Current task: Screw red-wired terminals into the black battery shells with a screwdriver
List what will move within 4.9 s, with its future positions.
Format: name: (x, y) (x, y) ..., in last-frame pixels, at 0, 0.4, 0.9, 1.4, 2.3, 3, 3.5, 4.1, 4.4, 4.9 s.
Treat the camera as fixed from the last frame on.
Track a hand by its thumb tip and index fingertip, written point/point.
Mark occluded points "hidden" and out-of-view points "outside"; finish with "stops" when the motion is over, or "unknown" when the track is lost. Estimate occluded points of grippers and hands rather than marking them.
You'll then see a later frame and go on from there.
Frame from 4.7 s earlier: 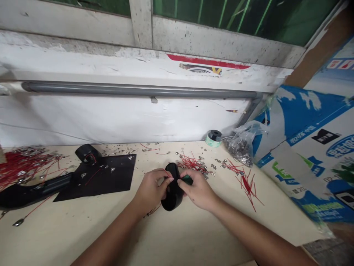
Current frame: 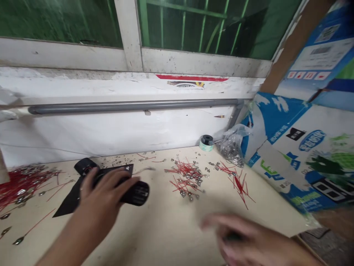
black battery shell: (121, 187) (158, 181) (160, 196) (163, 199) (166, 204) (165, 207) (165, 206) (165, 202) (165, 198) (172, 191)
green-handled screwdriver: (232, 237) (178, 185) (177, 192) (187, 176) (172, 180) (175, 184) (175, 180) (188, 181) stops
left hand: (125, 190)/(148, 179) (163, 188)/(163, 171) (160, 184)/(165, 175) (163, 182)/(165, 184) (170, 184)/(171, 189) (170, 187)/(169, 196) (169, 185)/(169, 192) (166, 183)/(165, 188) (165, 182)/(165, 185) (161, 184)/(165, 182)
right hand: (205, 229)/(194, 213) (169, 176)/(170, 180) (168, 183)/(172, 189) (176, 173)/(178, 179) (169, 181)/(171, 182) (170, 186)/(169, 187) (171, 181)/(171, 183) (180, 182)/(185, 189) (170, 186)/(171, 189) (177, 176)/(178, 177)

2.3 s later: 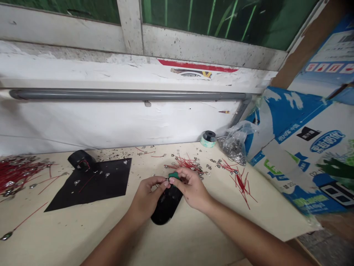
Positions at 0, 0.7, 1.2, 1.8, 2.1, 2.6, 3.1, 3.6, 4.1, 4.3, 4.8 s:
black battery shell: (167, 203) (166, 206) (166, 205) (166, 200) (165, 196) (174, 190) (176, 195) (176, 194) (176, 193) (176, 192) (176, 190)
green-handled screwdriver: (174, 177) (176, 181) (176, 177) (190, 179) (190, 178) (190, 177) (187, 181) (187, 180) (189, 178) stops
left hand: (171, 181)/(171, 185) (171, 184)/(170, 193) (170, 182)/(169, 189) (166, 179)/(165, 184) (166, 179)/(166, 181) (161, 180)/(165, 178) (165, 188)/(171, 190) (169, 187)/(172, 190) (168, 187)/(172, 190) (166, 185)/(170, 187) (169, 179)/(171, 179)
right hand: (170, 178)/(172, 179) (171, 183)/(170, 184) (172, 178)/(172, 180) (182, 179)/(186, 187) (171, 183)/(172, 186) (178, 172)/(179, 173) (177, 175)/(178, 175) (178, 174)/(179, 176) (179, 172)/(180, 175) stops

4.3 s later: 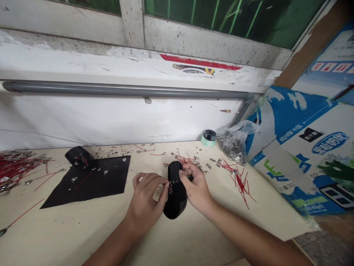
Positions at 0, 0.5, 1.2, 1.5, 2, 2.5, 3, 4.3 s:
black battery shell: (175, 191) (176, 189) (175, 192) (176, 193) (176, 199) (176, 197) (176, 200) (174, 192)
left hand: (166, 184)/(169, 185) (169, 178)/(170, 177) (166, 184)/(171, 184) (165, 187)/(174, 188) (165, 190)/(170, 195) (165, 189)/(170, 194) (164, 191)/(169, 197) (172, 184)/(175, 184)
right hand: (179, 170)/(181, 173) (180, 169)/(181, 172) (180, 171)/(180, 173) (179, 172)/(179, 175) (175, 177)/(177, 179) (175, 176)/(177, 179) (174, 178)/(174, 179) (176, 171)/(175, 172)

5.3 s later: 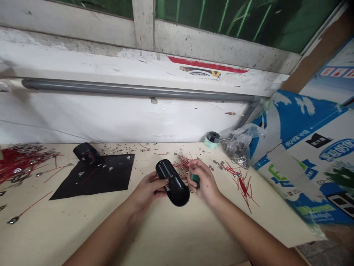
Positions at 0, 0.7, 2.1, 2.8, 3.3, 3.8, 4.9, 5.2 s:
black battery shell: (173, 183) (177, 189) (177, 189) (171, 184) (177, 186) (180, 181) (182, 175) (184, 174)
green-handled screwdriver: (195, 179) (183, 189) (181, 189) (187, 184) (191, 180) (193, 179) hidden hidden
left hand: (171, 179)/(172, 176) (175, 183)/(175, 178) (177, 183)/(177, 181) (166, 171)/(171, 175) (170, 181)/(175, 179) (177, 192)/(182, 183) (169, 192)/(179, 182) (162, 184)/(169, 174)
right hand: (191, 171)/(191, 167) (175, 177)/(190, 187) (174, 178)/(188, 190) (174, 176)/(176, 181) (177, 175)/(184, 184) (184, 172)/(189, 184) (188, 165)/(190, 176) (189, 164)/(190, 174)

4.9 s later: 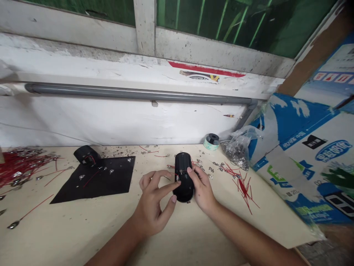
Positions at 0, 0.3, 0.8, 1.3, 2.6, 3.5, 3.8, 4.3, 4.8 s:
black battery shell: (184, 177) (185, 176) (174, 184) (165, 181) (172, 186) (178, 189) stops
green-handled screwdriver: hidden hidden hidden hidden (194, 176) (194, 184) (192, 184) (196, 175) (187, 179)
left hand: (170, 194)/(181, 183) (164, 187)/(171, 176) (170, 173)/(169, 181) (161, 174)/(157, 179) (168, 171)/(168, 177) (176, 181)/(179, 182) (174, 180)/(180, 179) (171, 179)/(175, 179) (175, 181)/(178, 181)
right hand: (189, 167)/(191, 178) (191, 166)/(191, 176) (182, 171)/(177, 181) (181, 198)/(181, 193) (188, 179)/(191, 183) (183, 179)/(181, 174) (181, 179)/(179, 183) (187, 172)/(191, 174) (183, 179)/(183, 179)

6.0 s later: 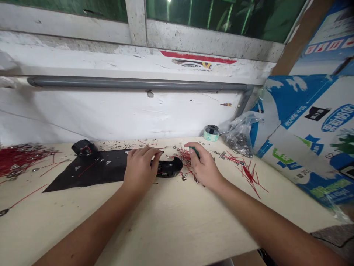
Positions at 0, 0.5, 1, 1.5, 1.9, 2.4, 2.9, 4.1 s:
black battery shell: (165, 168) (164, 169) (167, 167) (172, 167) (175, 172) (169, 163) (169, 166) (169, 156)
green-handled screwdriver: (196, 153) (185, 166) (187, 160) (188, 160) (189, 159) (191, 158) (187, 162) (194, 157)
left hand: (159, 154)/(161, 155) (158, 155)/(160, 156) (158, 158)/(161, 160) (161, 162)/(167, 164) (167, 167)/(174, 170) (162, 160)/(162, 164) (163, 159)/(164, 165) (164, 152)/(153, 146)
right hand: (189, 149)/(184, 146) (173, 170)/(177, 165) (173, 173)/(177, 157) (181, 163)/(179, 154) (186, 162)/(181, 157) (172, 174)/(180, 155) (170, 179)/(176, 160) (173, 164)/(187, 152)

